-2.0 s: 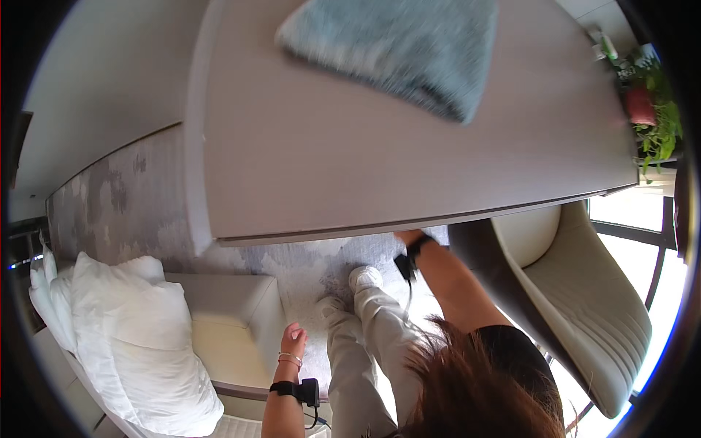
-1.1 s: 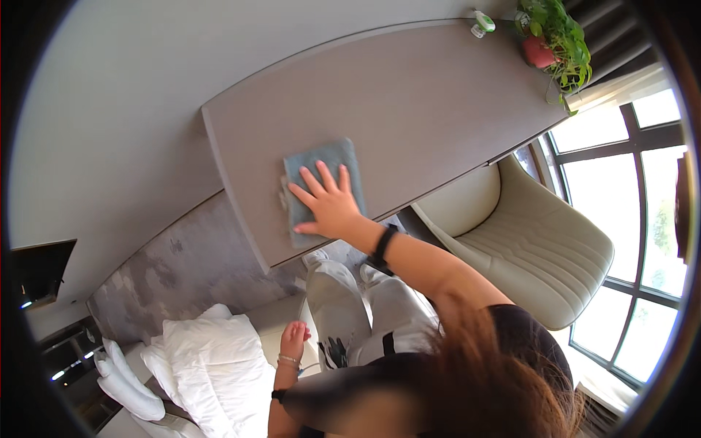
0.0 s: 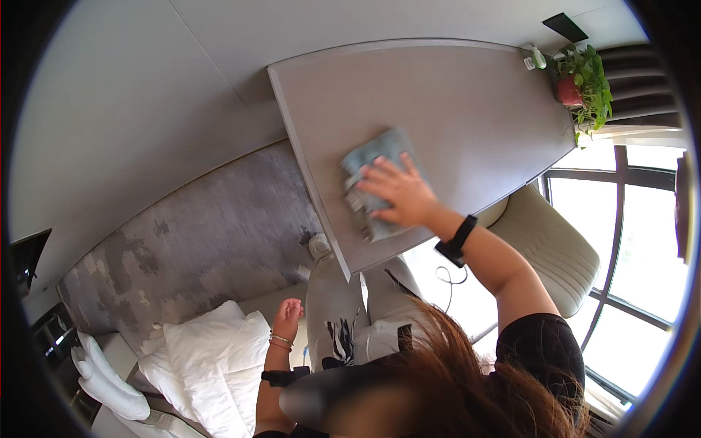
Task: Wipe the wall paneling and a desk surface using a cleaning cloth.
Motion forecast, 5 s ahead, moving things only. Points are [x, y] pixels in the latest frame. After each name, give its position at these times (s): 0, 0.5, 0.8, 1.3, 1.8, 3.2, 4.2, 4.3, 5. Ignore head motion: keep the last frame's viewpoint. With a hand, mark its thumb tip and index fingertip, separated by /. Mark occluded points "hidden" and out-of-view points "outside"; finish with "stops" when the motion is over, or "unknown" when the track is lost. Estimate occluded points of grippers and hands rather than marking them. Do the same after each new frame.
blue-gray cleaning cloth: [383, 181] [346, 179] [492, 124] [427, 193] [470, 172] [525, 131] [454, 87] [453, 108] [498, 160]
left hand: [297, 304]/[300, 303] [306, 308]/[308, 308] [328, 310]/[329, 310] [338, 304]/[338, 303] [357, 298]/[354, 298] [348, 300]/[343, 300] [332, 313]/[337, 317] [342, 308]/[344, 311] [345, 337]/[345, 335]
right hand: [375, 213]/[360, 183] [338, 211]/[325, 173] [481, 113]/[494, 101] [428, 229]/[419, 198] [472, 197]/[474, 175] [534, 125]/[536, 121] [450, 99]/[449, 75] [458, 127]/[451, 102] [489, 164]/[502, 146]

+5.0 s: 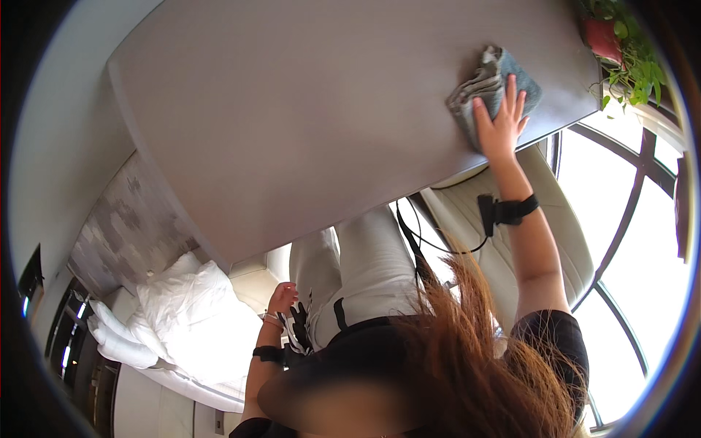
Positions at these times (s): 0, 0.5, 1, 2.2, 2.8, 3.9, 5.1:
blue-gray cleaning cloth: [493, 96] [274, 181] [196, 189] [505, 82] [256, 2] [134, 368] [57, 265]
left hand: [292, 287]/[293, 285] [273, 302]/[275, 298] [270, 310]/[276, 308] [246, 284]/[247, 282] [227, 298]/[229, 295] [63, 352]/[87, 283] [44, 252]/[50, 237]
right hand: [471, 101]/[496, 77] [291, 226]/[255, 201] [184, 225]/[169, 189] [492, 85]/[515, 68] [214, 21]/outside [171, 395]/[114, 354] [32, 248]/[46, 247]

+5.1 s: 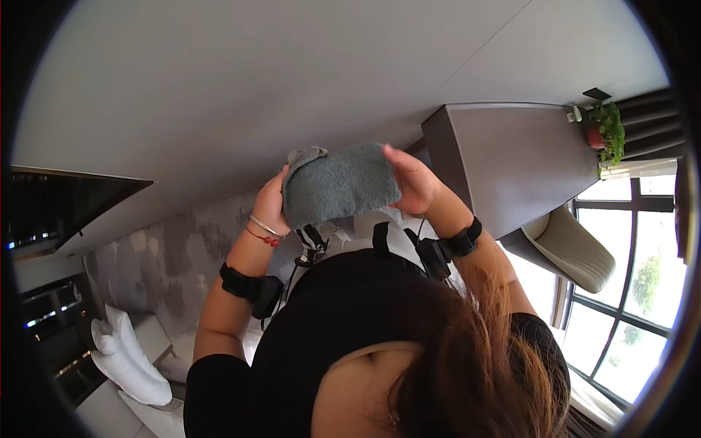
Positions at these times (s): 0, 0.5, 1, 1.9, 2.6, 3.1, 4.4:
blue-gray cleaning cloth: [340, 184] [361, 151] [399, 104] hidden hidden hidden hidden
left hand: [293, 165]/[308, 161] [314, 158]/[320, 141] [289, 138]/[282, 144] [391, 69]/[370, 17] [185, 147]/[169, 114] [169, 161]/[156, 133] [152, 216]/[137, 195]
right hand: [390, 137]/[351, 157] [402, 136]/[390, 126] [482, 69]/[473, 70] unknown

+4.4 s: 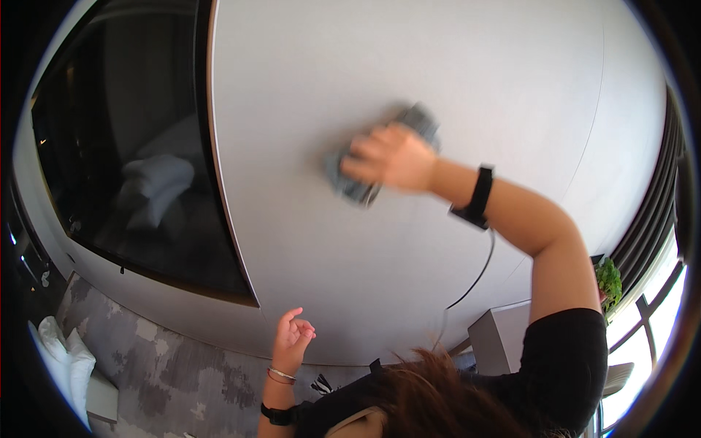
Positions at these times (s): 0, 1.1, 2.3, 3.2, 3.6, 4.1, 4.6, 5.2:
blue-gray cleaning cloth: [378, 153] [255, 40] [561, 11] [581, 29] [540, 16] [568, 171] [604, 140] [572, 190]
left hand: [310, 331]/[299, 309] [296, 325]/[283, 306] [327, 303]/[326, 284] [372, 309]/[377, 297] [408, 282]/[411, 274] [441, 330]/[441, 322] [474, 334]/[473, 326] [480, 321]/[474, 321]
right hand: [369, 167]/[352, 162] [241, 53]/[237, 40] outside [578, 16]/[582, 12] [540, 16]/outside [566, 177]/[568, 167] [597, 118]/[602, 103] [569, 196]/[575, 189]

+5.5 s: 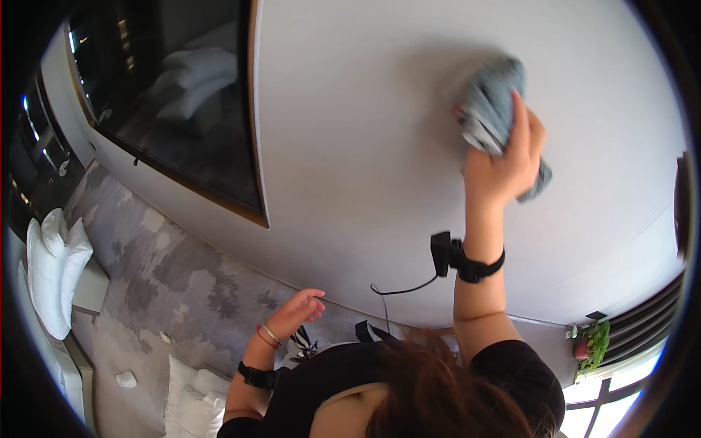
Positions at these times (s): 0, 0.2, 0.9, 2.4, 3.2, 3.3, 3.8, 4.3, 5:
blue-gray cleaning cloth: [498, 115] [291, 60] [349, 180] [436, 247] [495, 271] [542, 269] [517, 272] [547, 282] [553, 291]
left hand: [315, 302]/[322, 296] [277, 300]/[286, 292] [268, 304]/[275, 294] [316, 306]/[323, 300] [333, 311]/[337, 306] [333, 309]/[337, 304] [348, 299]/[347, 295] [366, 303]/[368, 299] [412, 313]/[410, 315]
right hand: [484, 124]/[514, 91] [297, 68]/[272, 27] [348, 192]/[329, 184] [427, 267]/[411, 253] [494, 273]/[499, 260] [537, 270]/[554, 269] [518, 268]/[530, 269] [544, 276]/[550, 283] [554, 287]/[557, 286]

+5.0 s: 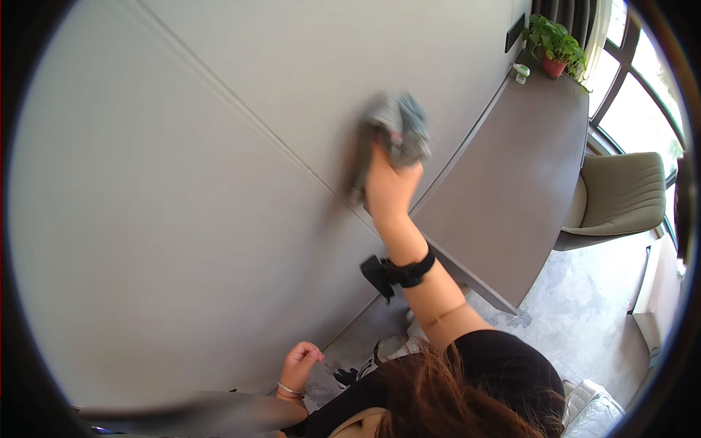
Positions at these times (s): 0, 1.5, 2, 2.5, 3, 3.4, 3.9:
blue-gray cleaning cloth: [389, 137] hidden hidden hidden hidden hidden outside

